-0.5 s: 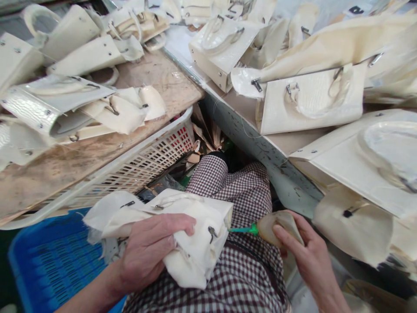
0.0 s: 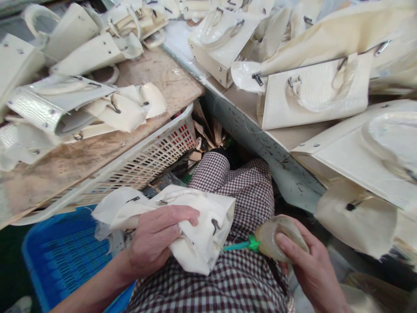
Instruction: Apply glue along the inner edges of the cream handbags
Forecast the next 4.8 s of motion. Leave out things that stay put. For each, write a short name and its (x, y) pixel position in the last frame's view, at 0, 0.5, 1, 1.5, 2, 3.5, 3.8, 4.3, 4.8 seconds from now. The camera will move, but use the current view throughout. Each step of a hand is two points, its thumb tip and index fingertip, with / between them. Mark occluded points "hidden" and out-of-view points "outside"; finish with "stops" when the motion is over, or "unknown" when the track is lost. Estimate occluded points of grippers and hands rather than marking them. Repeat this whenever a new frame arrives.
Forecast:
glue squeeze bottle with green nozzle: (277, 239) (281, 238) (283, 236) (281, 236) (285, 233) (322, 235) (379, 251) (392, 217) (323, 185)
cream handbag with zipper lining: (182, 223) (184, 222) (186, 219) (186, 220) (186, 219) (178, 181) (206, 171) (205, 212) (220, 210)
left hand: (184, 229)/(195, 231) (184, 227)/(194, 232) (184, 224)/(195, 231) (186, 224)/(199, 228) (188, 227)/(197, 229) (192, 141)/(190, 149) (182, 139)/(190, 135) (167, 176)/(170, 169) (201, 210)/(214, 195)
right hand: (278, 232)/(274, 222) (282, 233)/(280, 221) (282, 234)/(286, 221) (280, 232)/(285, 220) (284, 229)/(287, 219) (357, 238)/(327, 225) outside/(366, 225) outside/(356, 191) (343, 179)/(301, 164)

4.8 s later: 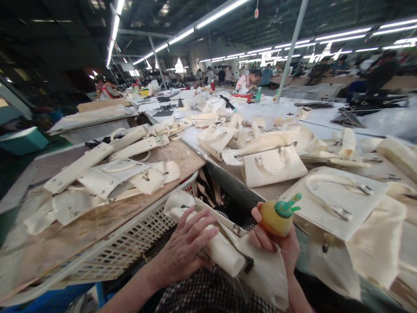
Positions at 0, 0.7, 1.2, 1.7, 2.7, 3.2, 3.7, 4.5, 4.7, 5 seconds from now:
glue squeeze bottle with green nozzle: (276, 218) (260, 196) (263, 189) (294, 218) (287, 242) (285, 256) (287, 248) (292, 257) (293, 260) (295, 263)
cream handbag with zipper lining: (222, 245) (213, 229) (209, 229) (209, 236) (212, 250) (214, 252) stops
left hand: (208, 255)/(217, 232) (240, 254)/(253, 250) (246, 287)/(250, 286) (207, 200)/(210, 200) (228, 216)/(230, 218) (230, 216)/(231, 219) (232, 217)/(234, 220) stops
right hand: (284, 213)/(263, 207) (267, 191)/(259, 204) (272, 186)/(265, 193) (297, 214)/(295, 209) (282, 237)/(292, 229) (280, 251)/(288, 241) (283, 245)/(292, 234) unknown

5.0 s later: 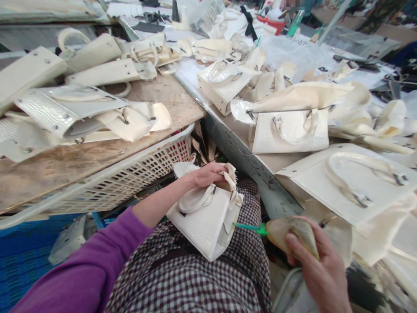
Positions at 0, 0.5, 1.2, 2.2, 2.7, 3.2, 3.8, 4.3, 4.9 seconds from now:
glue squeeze bottle with green nozzle: (289, 237) (281, 249) (301, 264) (261, 218) (259, 219) (259, 225) (260, 218) (259, 217) (257, 220)
cream handbag with zipper lining: (206, 215) (206, 216) (208, 208) (176, 215) (178, 214) (178, 214) (178, 214) (178, 214) (176, 211)
left hand: (230, 182)/(232, 186) (230, 183)/(232, 187) (221, 172)/(229, 175) (185, 222)/(185, 225) (186, 223)/(187, 224) (188, 224)/(187, 226) (188, 224)/(187, 226) (189, 221)/(188, 225) (186, 217)/(186, 220)
right hand: (287, 232)/(292, 221) (279, 249)/(284, 232) (302, 262)/(302, 245) (258, 216)/(267, 207) (257, 219)/(264, 208) (256, 224)/(262, 212) (259, 218)/(266, 208) (258, 218)/(265, 208) (257, 219)/(265, 212)

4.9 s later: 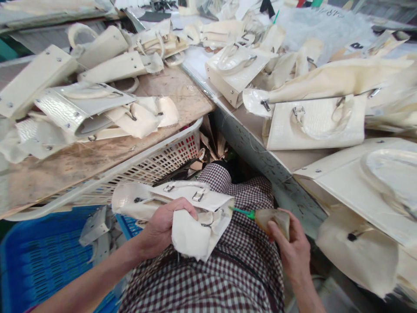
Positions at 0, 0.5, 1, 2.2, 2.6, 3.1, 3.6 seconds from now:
glue squeeze bottle with green nozzle: (271, 223) (273, 231) (268, 247) (272, 233) (273, 236) (270, 238) (269, 239)
right hand: (271, 223)/(280, 214) (272, 225)/(275, 221) (269, 240)/(268, 234) (270, 231)/(278, 221) (272, 236)/(282, 227) (271, 231)/(270, 226) (269, 232)/(270, 225)

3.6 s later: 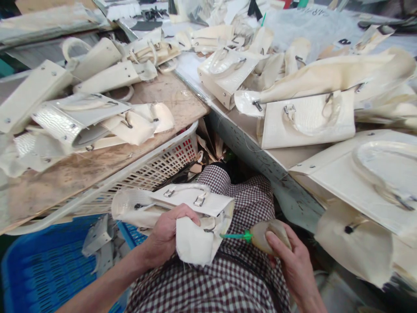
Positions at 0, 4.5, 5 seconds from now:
cream handbag with zipper lining: (186, 217) (179, 85) (179, 85)
cream crocodile-textured handbag: (79, 117) (79, 117) (72, 131)
left hand: (197, 224)/(198, 226) (130, 105)/(124, 91) (74, 106)/(64, 105)

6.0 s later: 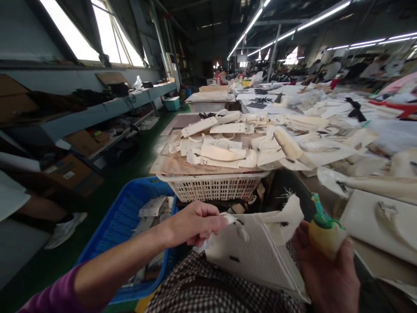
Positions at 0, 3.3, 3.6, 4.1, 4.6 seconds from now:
glue squeeze bottle with green nozzle: (326, 235) outside outside hidden hidden
cream crocodile-textured handbag: (254, 250) (279, 282) (280, 286) (247, 223) (241, 233)
left hand: (229, 223)/(216, 237) (250, 221)/(254, 215) (293, 258)/(297, 255) (302, 280)/(278, 279) (267, 259)/(273, 266)
right hand: (346, 240)/(317, 225) outside/(385, 280) outside/(401, 289) unknown

